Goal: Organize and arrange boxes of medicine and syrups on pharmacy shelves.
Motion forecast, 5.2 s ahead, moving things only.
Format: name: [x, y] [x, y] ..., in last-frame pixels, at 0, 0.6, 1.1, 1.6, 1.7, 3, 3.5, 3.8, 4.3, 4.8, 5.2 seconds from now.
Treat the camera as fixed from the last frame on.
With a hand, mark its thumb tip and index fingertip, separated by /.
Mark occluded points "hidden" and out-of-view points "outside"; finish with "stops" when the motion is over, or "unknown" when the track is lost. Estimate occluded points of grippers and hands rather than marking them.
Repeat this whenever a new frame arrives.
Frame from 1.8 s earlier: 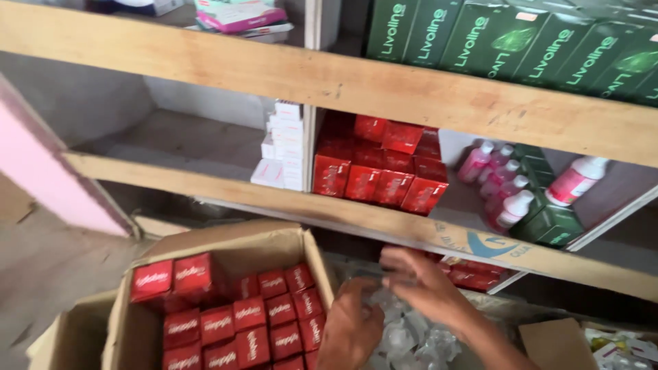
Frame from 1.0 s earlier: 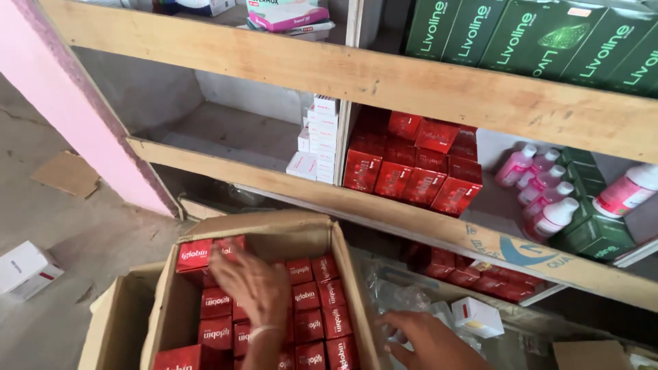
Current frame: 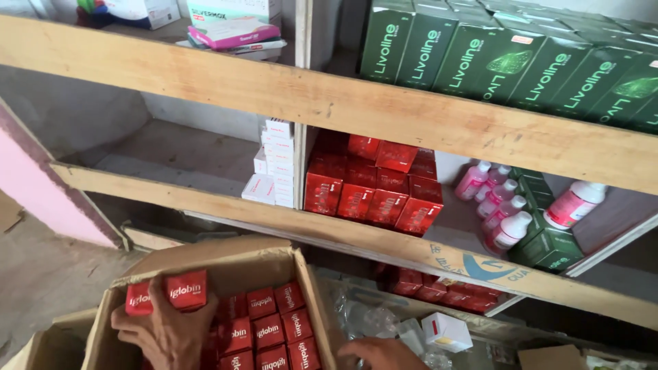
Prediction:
red Iglobin syrup box: [145, 298] [313, 270] [339, 277] [333, 273] [336, 275] [318, 276] [336, 282] [336, 280] [338, 281] [343, 278] [356, 285]
red Iglobin syrup box: [186, 290] [361, 295] [382, 301] [368, 305] [371, 305] [369, 300] [463, 203] [430, 171] [427, 173] [429, 171] [426, 167]
left hand: [214, 299]/[156, 275] [377, 314]/[337, 247] [394, 328]/[371, 274] [386, 324]/[368, 290] [377, 315]/[358, 281] [339, 293]/[310, 261] [355, 301]/[330, 266] [360, 301]/[336, 266] [360, 305]/[338, 263] [365, 302]/[341, 264] [381, 314]/[359, 274]
right hand: outside/[344, 353] [353, 344]/[377, 271] [368, 326]/[383, 274] [378, 319]/[385, 286] [381, 320]/[385, 286] [350, 330]/[382, 268] [462, 234]/[488, 210] [416, 208]/[437, 178] [437, 187]/[439, 175] [445, 182]/[442, 171] [446, 179]/[438, 162]

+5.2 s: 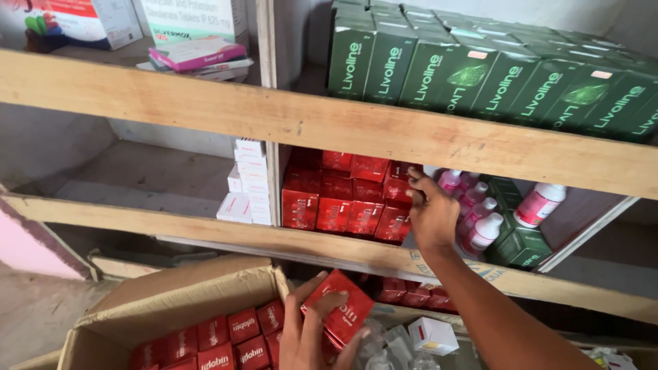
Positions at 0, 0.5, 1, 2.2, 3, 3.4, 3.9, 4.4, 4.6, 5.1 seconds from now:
red Iglobin syrup box: [338, 307] [359, 302] [379, 304] [376, 309] [380, 312] [385, 310] [382, 312] [381, 311] [379, 310] [376, 308]
left hand: [365, 333]/[341, 295] [380, 329]/[352, 279] [400, 331]/[369, 282] [396, 336]/[361, 284] [399, 339]/[368, 284] [403, 338]/[370, 283] [402, 339]/[364, 280] [403, 337]/[361, 279] [400, 335]/[361, 275] [397, 337]/[358, 275]
right hand: [421, 192]/[412, 176] [387, 190]/[409, 158] [400, 163]/[413, 151] [395, 165]/[407, 148] [422, 154]/[418, 157] [427, 158]/[424, 166] [419, 165]/[422, 169] [422, 173]/[430, 174] [423, 174]/[431, 177] [433, 167]/[428, 174]

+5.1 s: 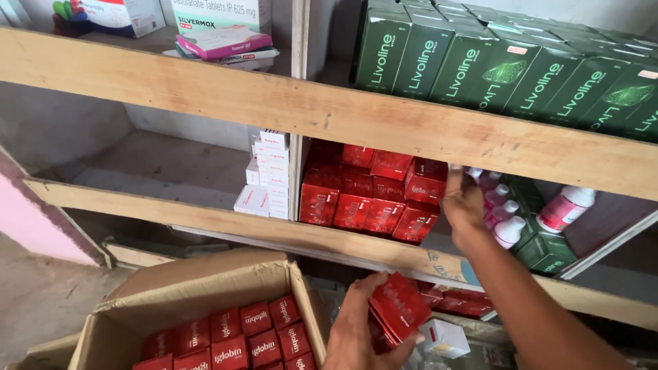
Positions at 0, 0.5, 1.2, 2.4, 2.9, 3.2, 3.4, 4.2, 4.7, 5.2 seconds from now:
red Iglobin syrup box: [398, 308] [380, 315] [388, 324] hidden [327, 170] [329, 164] [338, 157] [329, 159] stops
left hand: [418, 339]/[380, 274] [389, 326]/[363, 271] [404, 347]/[351, 301] unknown
right hand: [456, 167]/[449, 174] [415, 309]/[392, 303] [402, 311]/[388, 271] [380, 324]/[359, 284] [373, 328]/[344, 317] [359, 351]/[342, 331] [375, 323]/[361, 318] [382, 317]/[376, 319] [370, 336]/[367, 335] [367, 331]/[363, 332]

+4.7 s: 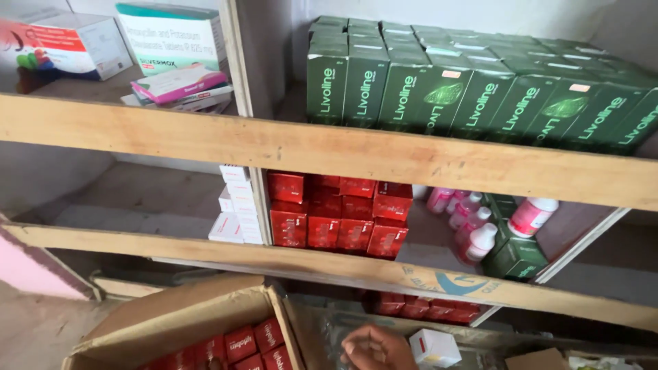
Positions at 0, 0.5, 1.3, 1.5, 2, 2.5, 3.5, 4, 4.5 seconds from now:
red Iglobin syrup box: hidden hidden [320, 289] [319, 298] [324, 303] [325, 299] [330, 297] stops
red Iglobin syrup box: hidden hidden [367, 311] [371, 304] [422, 257] [424, 242] [410, 201] [399, 184] [402, 185]
right hand: [352, 345]/[350, 344] [346, 341]/[344, 342] [360, 320]/[344, 302] [370, 324]/[367, 293] [424, 280]/[422, 245] [425, 257]/[426, 222] [413, 206]/[435, 180] [407, 173]/[414, 168] [415, 189]/[428, 183]

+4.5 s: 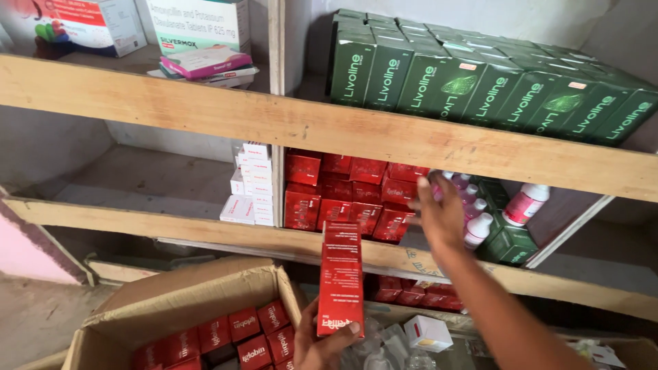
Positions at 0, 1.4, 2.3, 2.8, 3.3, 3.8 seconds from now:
red Iglobin syrup box: [340, 279] [437, 279] [448, 204] [422, 191] [420, 194] [430, 190]
left hand: [352, 324]/[329, 296] [387, 330]/[379, 298] [461, 315]/[448, 298] unknown
right hand: [420, 183]/[429, 178] [414, 297]/[434, 263] [444, 205]/[448, 183] [421, 198]/[424, 177] [420, 201]/[418, 191] [411, 253]/[413, 239]

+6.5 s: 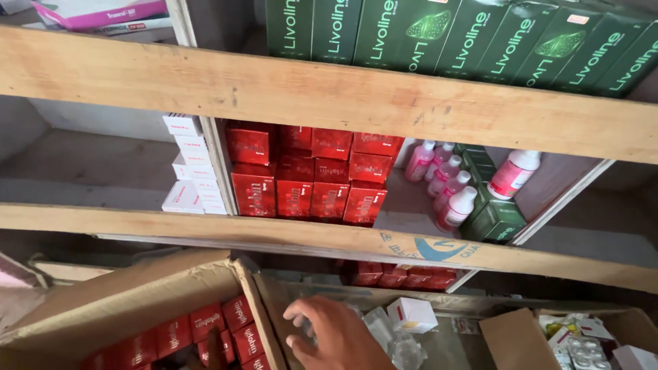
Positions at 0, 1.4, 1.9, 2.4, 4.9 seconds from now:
right hand: [291, 342]/[293, 317] [303, 337]/[304, 315] [306, 335]/[306, 314] [304, 322]/[304, 304] [411, 195]/[431, 167]

